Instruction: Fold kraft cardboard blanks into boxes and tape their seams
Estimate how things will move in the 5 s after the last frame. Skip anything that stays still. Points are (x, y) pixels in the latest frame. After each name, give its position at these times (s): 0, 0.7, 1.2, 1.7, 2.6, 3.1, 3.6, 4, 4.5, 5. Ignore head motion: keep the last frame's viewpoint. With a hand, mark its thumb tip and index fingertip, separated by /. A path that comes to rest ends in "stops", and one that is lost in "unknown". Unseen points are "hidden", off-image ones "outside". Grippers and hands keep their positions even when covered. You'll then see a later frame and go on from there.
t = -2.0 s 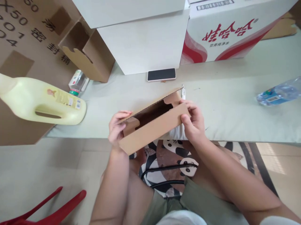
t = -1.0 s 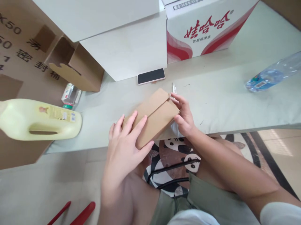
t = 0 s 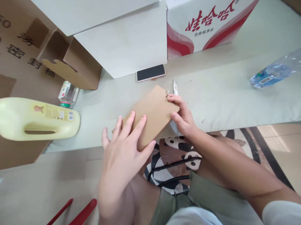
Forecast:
small kraft cardboard box: (151, 116) (150, 115) (123, 110) (149, 106) (143, 108) (144, 106) (143, 108) (143, 107) (145, 105) (144, 104)
white utility knife: (175, 88) (175, 88) (175, 88) (175, 88) (175, 88) (175, 88) (175, 88) (175, 88) (176, 85) (177, 82)
left hand: (150, 139)/(145, 117) (153, 137)/(148, 114) (105, 119)/(112, 112) (145, 120)/(146, 115) (146, 139)/(151, 124) (147, 139)/(152, 123) (149, 139)/(153, 124) (158, 139)/(153, 123) (164, 131)/(156, 118) (163, 130)/(155, 117)
right hand: (171, 114)/(167, 101) (172, 113)/(165, 108) (158, 122)/(153, 109) (169, 134)/(164, 119) unknown

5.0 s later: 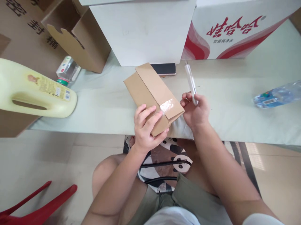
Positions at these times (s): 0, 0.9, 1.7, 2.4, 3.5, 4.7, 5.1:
white utility knife: (191, 83) (203, 77) (208, 74) (194, 82) (226, 115) (204, 127) (202, 125)
left hand: (167, 128)/(162, 114) (166, 128)/(162, 114) (166, 128)/(162, 113) (166, 129)/(163, 115) (172, 132)/(167, 116) stops
right hand: (193, 94)/(190, 100) (205, 91)/(202, 102) (209, 93)/(201, 105) (199, 92)/(202, 86) (255, 121)/(217, 110) (177, 108)/(174, 113) (178, 109)/(175, 114)

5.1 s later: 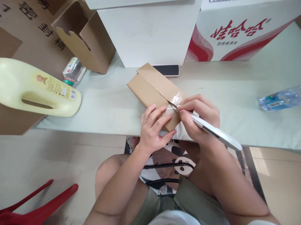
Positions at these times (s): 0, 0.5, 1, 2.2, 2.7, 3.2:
small kraft cardboard box: (156, 94) (162, 95) (163, 96) (150, 89) (151, 86) (154, 85)
white utility knife: (207, 126) (218, 131) (224, 133) (186, 101) stops
left hand: (175, 131)/(171, 116) (175, 132)/(172, 118) (174, 132)/(171, 118) (128, 113)/(121, 104) (122, 104)/(125, 98) unknown
right hand: (182, 110)/(179, 115) (190, 112)/(187, 118) (192, 115)/(189, 121) (173, 115)/(167, 100) (168, 111)/(169, 95) (166, 111)/(167, 102)

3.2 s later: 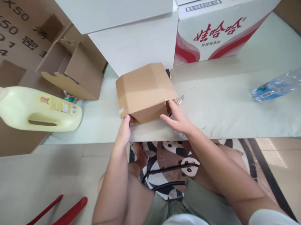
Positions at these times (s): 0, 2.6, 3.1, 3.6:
small kraft cardboard box: (146, 92) (149, 137) (161, 144) (150, 137)
right hand: (160, 115)/(161, 106) (173, 110)/(175, 105) (175, 105)/(182, 109) (168, 107)/(169, 107)

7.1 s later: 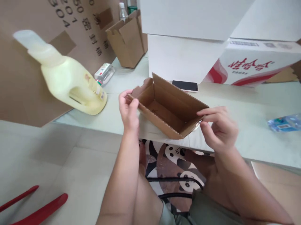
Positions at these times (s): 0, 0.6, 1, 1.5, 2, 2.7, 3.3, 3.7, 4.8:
small kraft cardboard box: (167, 108) (173, 105) (178, 110) (176, 111) (169, 80) (184, 104) (170, 110) (169, 111) (167, 111)
white utility knife: (198, 125) (198, 125) (198, 125) (198, 125) (198, 125) (198, 125) (198, 125) (198, 125) (221, 109)
left hand: (135, 96)/(130, 94) (149, 92)/(149, 91) (162, 97)/(153, 89) (154, 99)/(157, 94) unknown
right hand: (199, 121)/(200, 126) (204, 116)/(212, 106) (207, 114)/(208, 107) (213, 115)/(206, 107) (200, 128)/(192, 106) (215, 114)/(206, 107) (201, 121)/(190, 112) (203, 117)/(197, 116) (222, 129)/(217, 104)

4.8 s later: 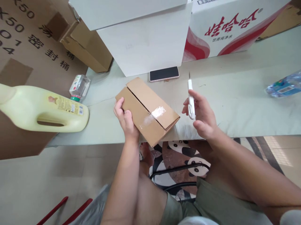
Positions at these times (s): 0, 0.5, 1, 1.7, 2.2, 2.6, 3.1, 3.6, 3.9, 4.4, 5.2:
small kraft cardboard box: (147, 111) (150, 111) (149, 109) (149, 110) (146, 111) (146, 111) (147, 111) (146, 111) (139, 106) (147, 102) (155, 97)
white utility knife: (191, 98) (204, 111) (189, 137) (185, 128) (188, 122) (190, 127) (226, 111) (183, 100) (185, 98) (185, 98) hidden
left hand: (126, 109)/(123, 98) (128, 108)/(124, 98) (128, 110)/(124, 99) (128, 110)/(125, 99) (128, 111)/(123, 100) (126, 111)/(123, 100) (126, 110)/(122, 99) (126, 111)/(121, 100) (116, 106)/(113, 98) (112, 107)/(123, 106) (131, 111)/(126, 101)
right hand: (191, 123)/(186, 93) (220, 116)/(195, 111) (192, 137)/(185, 141) (188, 131)/(187, 141) (191, 123)/(191, 129) (189, 127)/(190, 134) (238, 106)/(234, 120) (178, 109)/(178, 107) (171, 115)/(168, 113) (180, 110)/(171, 109) (170, 114)/(176, 109)

